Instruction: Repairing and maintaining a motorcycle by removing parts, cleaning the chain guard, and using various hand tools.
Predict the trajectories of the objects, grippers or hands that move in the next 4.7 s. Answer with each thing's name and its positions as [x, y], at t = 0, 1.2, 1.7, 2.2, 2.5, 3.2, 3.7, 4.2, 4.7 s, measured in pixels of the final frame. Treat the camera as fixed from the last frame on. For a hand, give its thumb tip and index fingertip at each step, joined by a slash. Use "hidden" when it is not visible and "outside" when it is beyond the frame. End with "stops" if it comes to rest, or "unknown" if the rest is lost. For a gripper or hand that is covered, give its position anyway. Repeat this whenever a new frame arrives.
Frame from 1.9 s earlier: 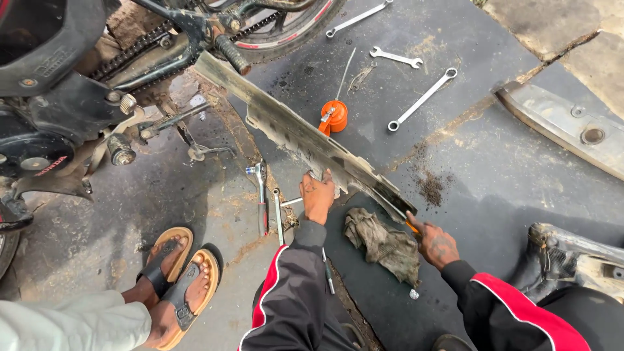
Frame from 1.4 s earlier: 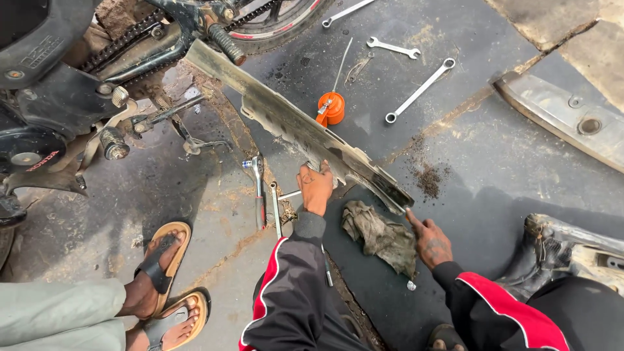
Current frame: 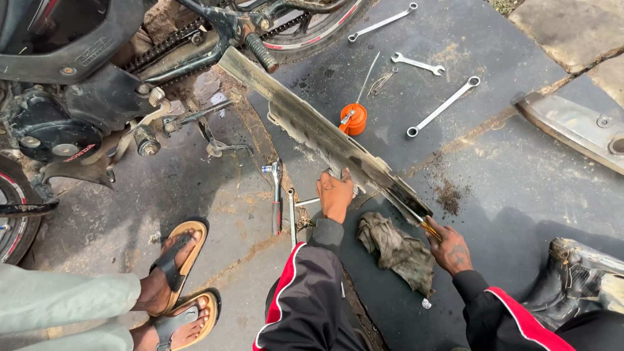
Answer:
long dirty metal chain guard: [322, 137] [326, 141] [335, 143] [332, 134] [331, 139] [328, 135] [325, 131] stops
orange-handled screwdriver: [423, 223] [430, 226] [434, 233] [412, 216] [423, 230] [415, 218] [409, 212] [409, 210] [415, 222]
right hand: [431, 237]/[431, 217] [433, 234]/[435, 222] [435, 239]/[438, 227] [419, 229]/[423, 216] [423, 234]/[427, 222] [418, 226]/[422, 213] [415, 223]/[417, 207] [415, 221]/[418, 208] [417, 224]/[421, 211]

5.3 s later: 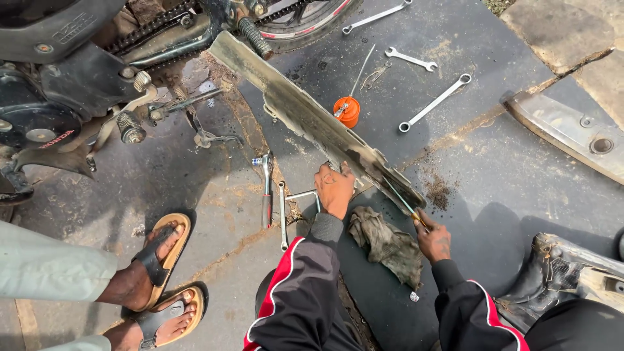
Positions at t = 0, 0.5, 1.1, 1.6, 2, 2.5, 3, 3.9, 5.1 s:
long dirty metal chain guard: [315, 125] [320, 125] [322, 123] [318, 128] [317, 120] [327, 91] [330, 87] [320, 90] [316, 93]
orange-handled screwdriver: [413, 214] [400, 200] [395, 197] [412, 211] [406, 198] [401, 197] [394, 204] [404, 226] [399, 229]
left hand: [348, 167]/[328, 166] [348, 166]/[329, 166] [350, 166]/[331, 166] [346, 162]/[331, 160] [342, 159]/[324, 152] [350, 156]/[325, 135] [355, 157]/[323, 132] [350, 159]/[319, 136] [343, 153]/[314, 133]
right hand: [412, 217]/[416, 203] [407, 213]/[411, 200] [401, 209]/[405, 196] [415, 216]/[419, 204] [411, 208]/[411, 194] [412, 215]/[402, 195] [398, 227]/[392, 201] [406, 233]/[412, 230] [400, 235]/[403, 221]

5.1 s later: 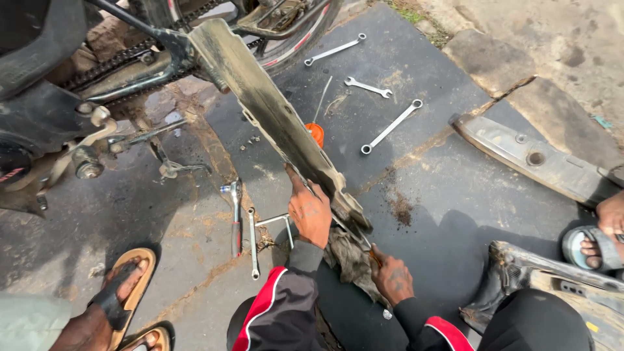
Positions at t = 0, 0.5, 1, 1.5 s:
long dirty metal chain guard: [280, 125] [288, 136] [282, 137] [281, 141]
orange-handled screwdriver: [371, 250] [386, 248] [374, 248] [377, 244]
right hand: [372, 256]/[374, 241] [391, 258]/[388, 246] [381, 255]/[381, 249] [381, 253]/[379, 242]

